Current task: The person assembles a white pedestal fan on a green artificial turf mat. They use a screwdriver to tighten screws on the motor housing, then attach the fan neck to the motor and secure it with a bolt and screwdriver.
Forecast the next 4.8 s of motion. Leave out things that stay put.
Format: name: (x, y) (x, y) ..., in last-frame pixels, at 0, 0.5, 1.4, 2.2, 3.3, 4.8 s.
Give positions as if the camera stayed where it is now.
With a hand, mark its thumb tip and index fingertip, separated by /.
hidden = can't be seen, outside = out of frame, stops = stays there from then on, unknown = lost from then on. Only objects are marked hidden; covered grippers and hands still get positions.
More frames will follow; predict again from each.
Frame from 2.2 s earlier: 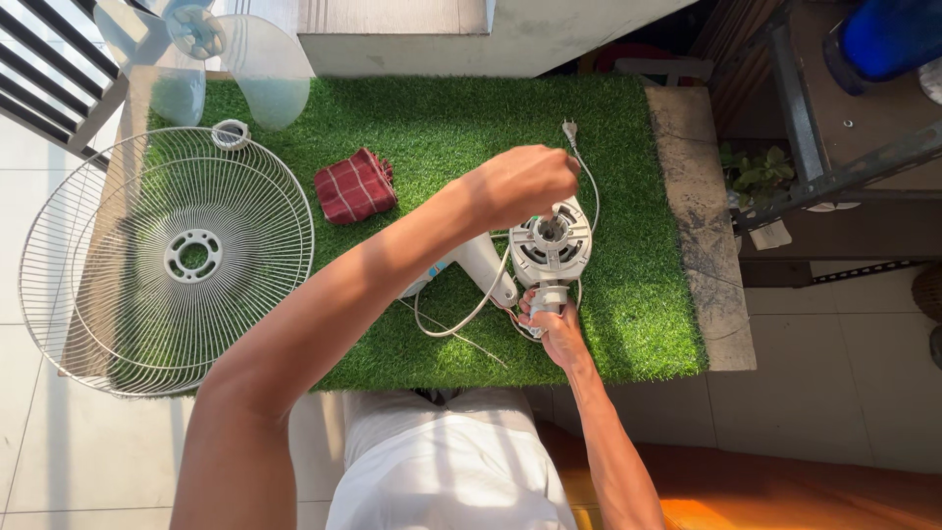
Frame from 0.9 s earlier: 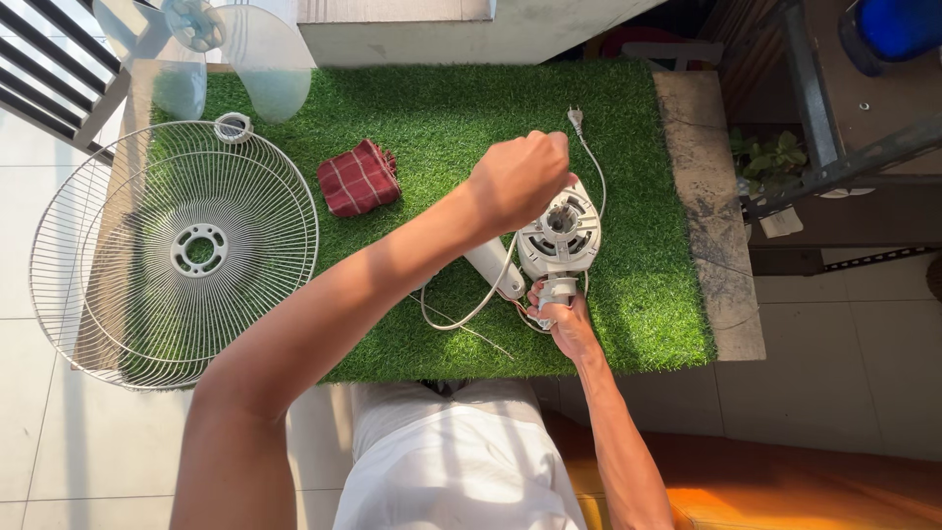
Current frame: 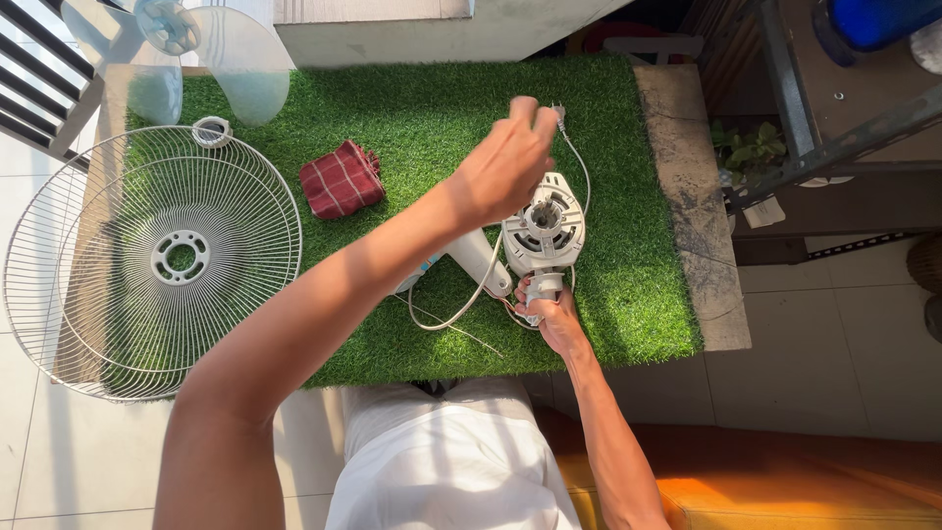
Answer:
left hand: (549, 159)/(548, 123) (542, 183)/(527, 188) (545, 177)/(548, 174) (560, 179)/(558, 180) (578, 190)/(568, 187) (551, 166)/(540, 174)

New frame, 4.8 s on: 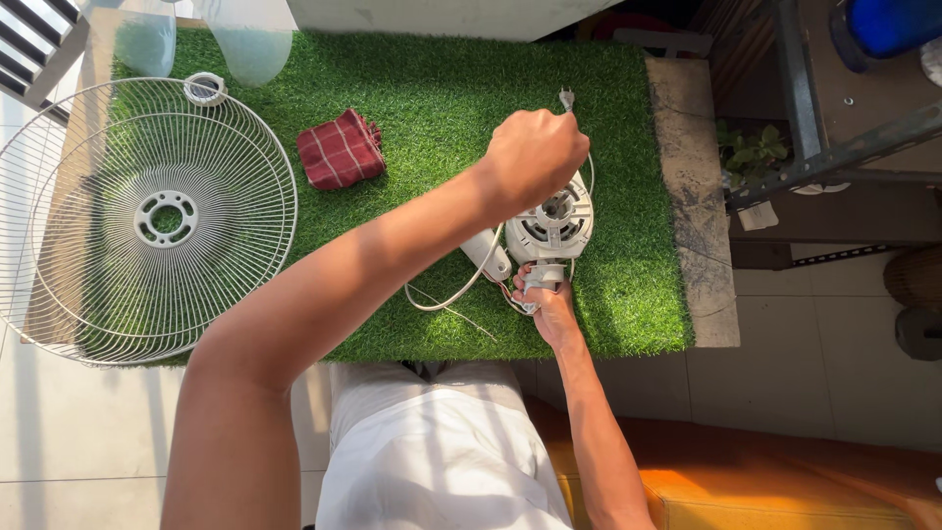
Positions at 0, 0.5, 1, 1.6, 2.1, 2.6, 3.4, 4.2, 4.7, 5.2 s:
left hand: (563, 154)/(551, 161) (573, 178)/(566, 184) (570, 173)/(573, 146) (553, 161)/(545, 165) (548, 212)/(549, 197) (566, 170)/(565, 167) (582, 153)/(581, 157) (593, 186)/(598, 183) (573, 183)/(579, 169) (556, 165)/(562, 152)
right hand: (524, 295)/(528, 268) (521, 293)/(525, 266) (523, 296)/(529, 270) (524, 296)/(527, 268) (523, 295)/(528, 269) (524, 297)/(529, 268) (522, 296)/(527, 266) (520, 296)/(520, 270) (527, 265)/(556, 256) (530, 256)/(564, 250)

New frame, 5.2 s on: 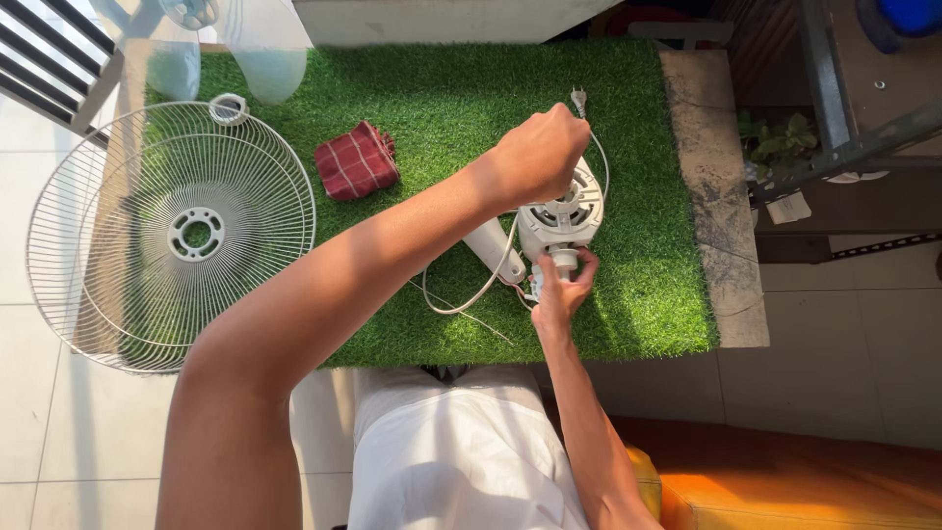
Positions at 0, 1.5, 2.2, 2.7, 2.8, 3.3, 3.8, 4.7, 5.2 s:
left hand: (558, 166)/(563, 152) (551, 191)/(546, 192) (531, 150)/(531, 146) (564, 161)/(547, 172) (562, 186)/(560, 190) (536, 171)/(548, 152) (546, 168)/(548, 167) (563, 158)/(569, 142) (570, 164)/(565, 172)

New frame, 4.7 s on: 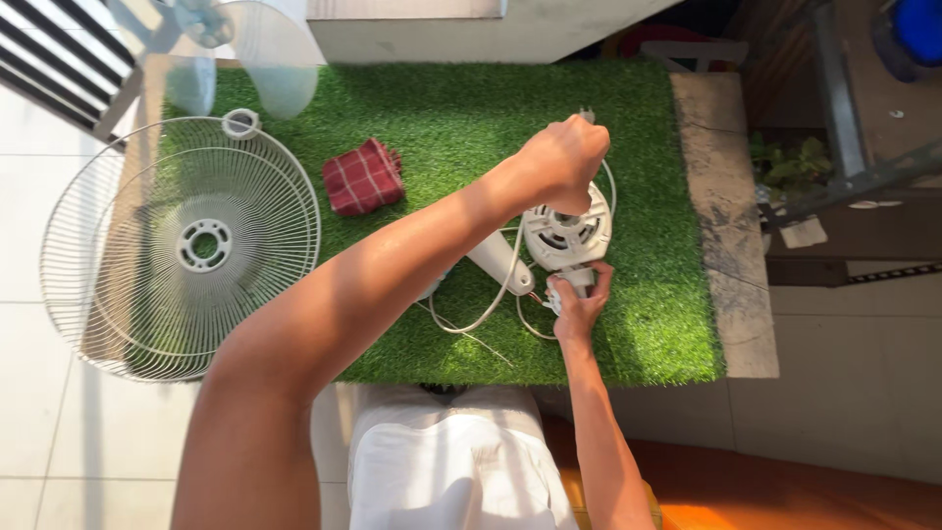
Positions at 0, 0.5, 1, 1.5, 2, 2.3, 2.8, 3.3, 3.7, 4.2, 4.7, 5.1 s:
white fan motor housing: (568, 228) (574, 230) (564, 221) (566, 222) (573, 233) (570, 230) (569, 230) (568, 226) (562, 215) (548, 209) (563, 214) (577, 172)
white L-shaped fan neck: (490, 252) (490, 252) (490, 252) (490, 252) (490, 252) (490, 252) (490, 252) (490, 252) (490, 252) (412, 223) (387, 201) (343, 192)
green-handled screwdriver: hidden hidden hidden (468, 168) (365, 246) (346, 270) (325, 290) (318, 294) (316, 302) stops
left hand: (572, 183)/(578, 167) (578, 188)/(573, 196) (552, 178)/(562, 155) (452, 172)/(451, 171) (352, 267)/(349, 255) (343, 294)/(333, 278) (324, 320)/(307, 307) (333, 326)/(315, 316) (425, 297)/(387, 262) (422, 311)/(396, 261) (424, 302)/(390, 269) (410, 291)/(366, 279)
right hand: (557, 277)/(586, 263) (557, 280)/(585, 261) (553, 278)/(583, 261) (557, 281)/(583, 264) (557, 290)/(582, 276) (555, 290)/(581, 273) (555, 290)/(580, 275) (553, 287)/(583, 271) (547, 276)/(579, 262) (531, 196)/(556, 150) (573, 189)/(573, 162) (603, 164)/(614, 130)

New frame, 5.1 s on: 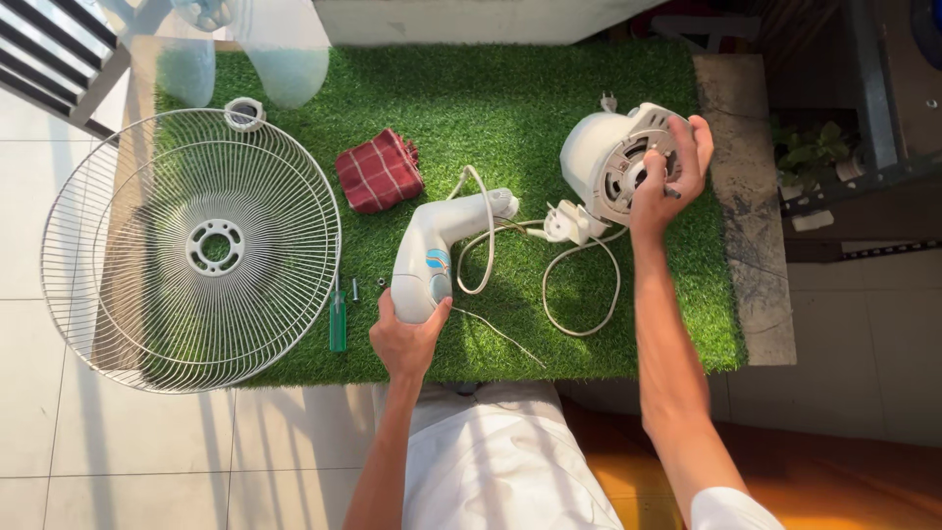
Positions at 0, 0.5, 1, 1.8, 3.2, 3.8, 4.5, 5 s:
white fan motor housing: (618, 165) (611, 201) stops
white L-shaped fan neck: (431, 236) (411, 236) (420, 233) (427, 242) (445, 242) (440, 243) (440, 232) (446, 226)
left hand: (448, 298)/(399, 286) (442, 299)/(383, 280) (452, 301)/(390, 273) (439, 280)/(411, 229) (455, 279)/(424, 231) (452, 262)/(436, 217) (444, 257)/(435, 206) (458, 248)/(441, 199)
right hand: (653, 161)/(668, 124) (644, 241)/(682, 226) (624, 270)/(653, 247) (528, 254)/(524, 252) (531, 226)/(528, 228) (538, 226)/(542, 228) (536, 219)/(537, 220) (529, 218)/(532, 221)

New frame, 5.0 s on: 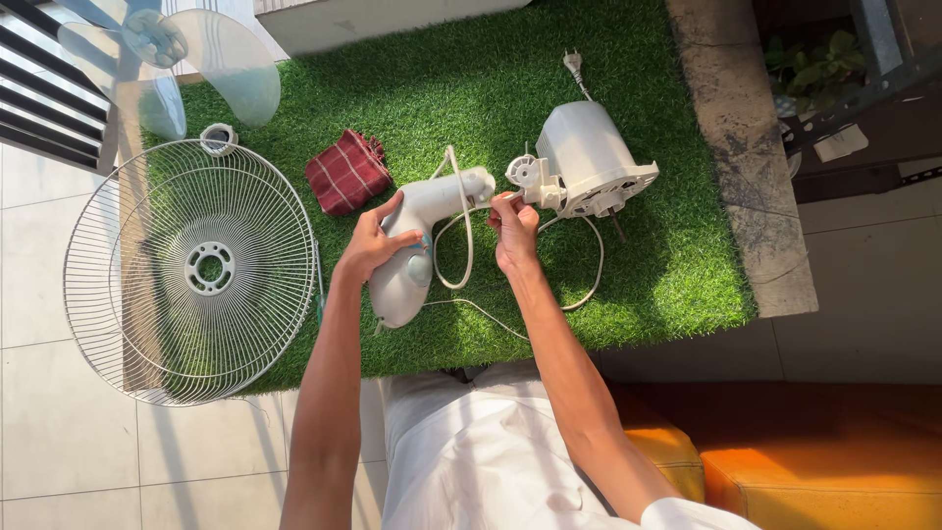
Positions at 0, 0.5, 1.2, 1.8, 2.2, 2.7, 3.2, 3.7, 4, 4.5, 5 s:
white L-shaped fan neck: (417, 216) (423, 213) (430, 215) (423, 229) (423, 223) (421, 220) (422, 220) (430, 218) (438, 216) (441, 214) (442, 207)
left hand: (422, 239)/(402, 191) (434, 242)/(404, 194) (444, 250)/(409, 202) (444, 264)/(404, 220) (448, 264)/(407, 222) (445, 264)/(407, 221) (447, 266)/(410, 222) (451, 265)/(413, 217) (458, 267)/(424, 219) (462, 256)/(425, 212) (456, 251)/(424, 202)
right hand: (495, 197)/(500, 199) (501, 199)/(507, 201) (519, 211)/(518, 209) (526, 208)/(524, 208) (526, 208)/(523, 207) (566, 206)/(544, 202) (560, 212)/(543, 206) (562, 216)/(540, 210) (562, 214)/(539, 210) (558, 216)/(536, 208) (551, 223)/(532, 207)

